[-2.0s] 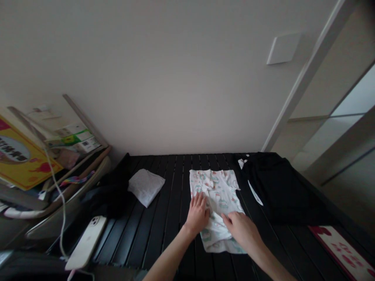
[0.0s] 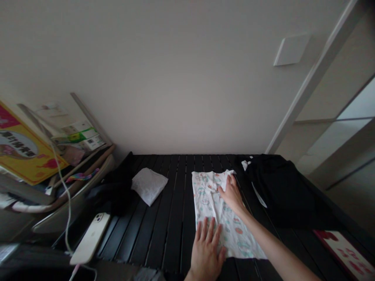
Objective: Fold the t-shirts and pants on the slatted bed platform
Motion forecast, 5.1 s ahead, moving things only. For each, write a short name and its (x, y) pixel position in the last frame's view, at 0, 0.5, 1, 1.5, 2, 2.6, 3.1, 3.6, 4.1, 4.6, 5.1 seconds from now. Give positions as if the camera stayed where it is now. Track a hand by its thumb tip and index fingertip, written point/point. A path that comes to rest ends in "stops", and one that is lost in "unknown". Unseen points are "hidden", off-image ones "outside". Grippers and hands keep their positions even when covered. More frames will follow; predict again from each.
white patterned t-shirt: (221, 210) (212, 211) (211, 210) (208, 212) (208, 213) (208, 223) (213, 229) (208, 216) (212, 214) (251, 190) (285, 188)
right hand: (221, 186)/(228, 175) (207, 191)/(202, 182) (229, 220)/(226, 216) (228, 254)/(216, 237) (228, 255)/(217, 252) (228, 274)/(216, 258) (225, 221)/(218, 219) (220, 222)/(216, 215) (225, 214)/(222, 214) (268, 189)/(267, 189) (245, 202)/(237, 190)

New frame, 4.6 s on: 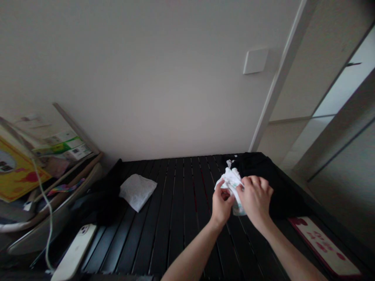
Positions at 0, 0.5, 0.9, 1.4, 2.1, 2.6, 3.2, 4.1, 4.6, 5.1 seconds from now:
white patterned t-shirt: (233, 187) (262, 183) stops
gray t-shirt: (138, 191) (138, 191) (137, 190) (158, 187) (187, 205) (187, 208) (189, 211) (188, 221) (186, 226) (190, 227)
left hand: (235, 197)/(225, 180) (219, 203)/(221, 188) (160, 197)/(156, 187) (161, 196)/(163, 200) (192, 225)/(191, 203) (171, 197)/(174, 207) (174, 207)/(176, 195) unknown
right hand: (243, 185)/(243, 185) (227, 199)/(220, 189) (206, 213)/(206, 199) (206, 212)/(205, 199) (210, 213)/(208, 198) (213, 213)/(208, 206) (213, 212)/(214, 201) (198, 212)/(198, 206) (221, 194)/(220, 185) (209, 205)/(206, 193)

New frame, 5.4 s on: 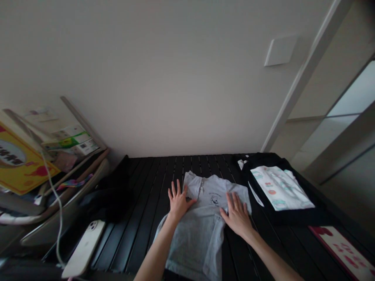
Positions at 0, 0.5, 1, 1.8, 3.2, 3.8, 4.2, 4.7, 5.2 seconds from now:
gray t-shirt: (198, 222) (196, 218) (198, 215) (191, 208) (206, 208) stops
left hand: (196, 202)/(187, 186) (164, 189)/(161, 182) (184, 193)/(184, 185) (172, 186)/(167, 179) (205, 189)/(203, 173) (182, 208)/(179, 210) (194, 236)/(199, 228) (196, 254)/(199, 239) (205, 258)/(206, 253)
right hand: (223, 209)/(228, 194) (221, 200)/(222, 186) (221, 194)/(218, 180) (209, 238)/(203, 217) (218, 252)/(215, 225) stops

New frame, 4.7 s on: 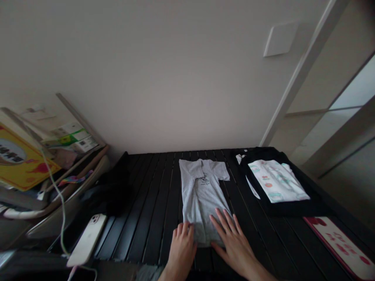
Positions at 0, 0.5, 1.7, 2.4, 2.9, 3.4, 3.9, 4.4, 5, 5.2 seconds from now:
gray t-shirt: (203, 201) (204, 202) (206, 210) (199, 209) (198, 210) (197, 210) (198, 212) (195, 209) (203, 225) (204, 224)
left hand: (192, 243)/(195, 230) (201, 246)/(202, 242) (197, 233)/(197, 212) (199, 232)/(197, 211) (192, 221)/(193, 209) (186, 188)/(190, 182) (185, 208)/(190, 198) outside/(200, 240) (201, 273)/(206, 272) (193, 212)/(196, 211)

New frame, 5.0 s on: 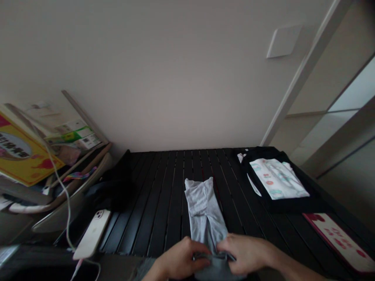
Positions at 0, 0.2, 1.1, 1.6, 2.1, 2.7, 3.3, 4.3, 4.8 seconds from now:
gray t-shirt: (206, 220) (207, 218) (203, 205) (208, 207) (276, 172) (286, 182) stops
black garment: (110, 190) (110, 190) (110, 190) (110, 190) (110, 190) (110, 190) (111, 187) (193, 196) (199, 203)
left hand: (206, 263)/(211, 262) (198, 206)/(201, 206) (193, 200)/(189, 188) (197, 205)/(196, 190) (259, 188)/(250, 166) (195, 192)/(201, 184) (124, 188)/(127, 185) (184, 190)/(183, 186) (183, 235)/(184, 220)
right hand: (231, 263)/(225, 265) (218, 206)/(210, 206) (212, 194)/(211, 185) (220, 196)/(216, 195) (287, 163)/(284, 160) (214, 201)/(219, 188) (214, 203)/(219, 189) (226, 216)/(212, 202) unknown

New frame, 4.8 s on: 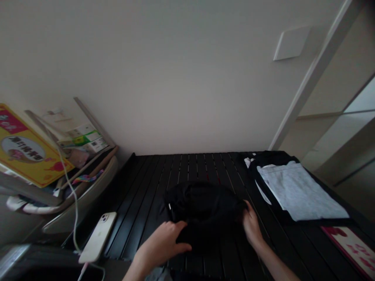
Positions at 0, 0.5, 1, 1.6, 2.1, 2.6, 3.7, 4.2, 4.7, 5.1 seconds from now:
black garment: (204, 211) (211, 219) (204, 217) (206, 202) (203, 200) (199, 219) (210, 219) (202, 221) (199, 213) (195, 203)
left hand: (188, 245)/(188, 228) (196, 213)/(196, 195) (195, 222)/(192, 200) (168, 215)/(163, 197) (171, 239)/(167, 215) (225, 256)/(230, 237) (184, 184)/(184, 190) (151, 178)/(153, 179) (183, 178)/(189, 173) (181, 174)/(186, 163)

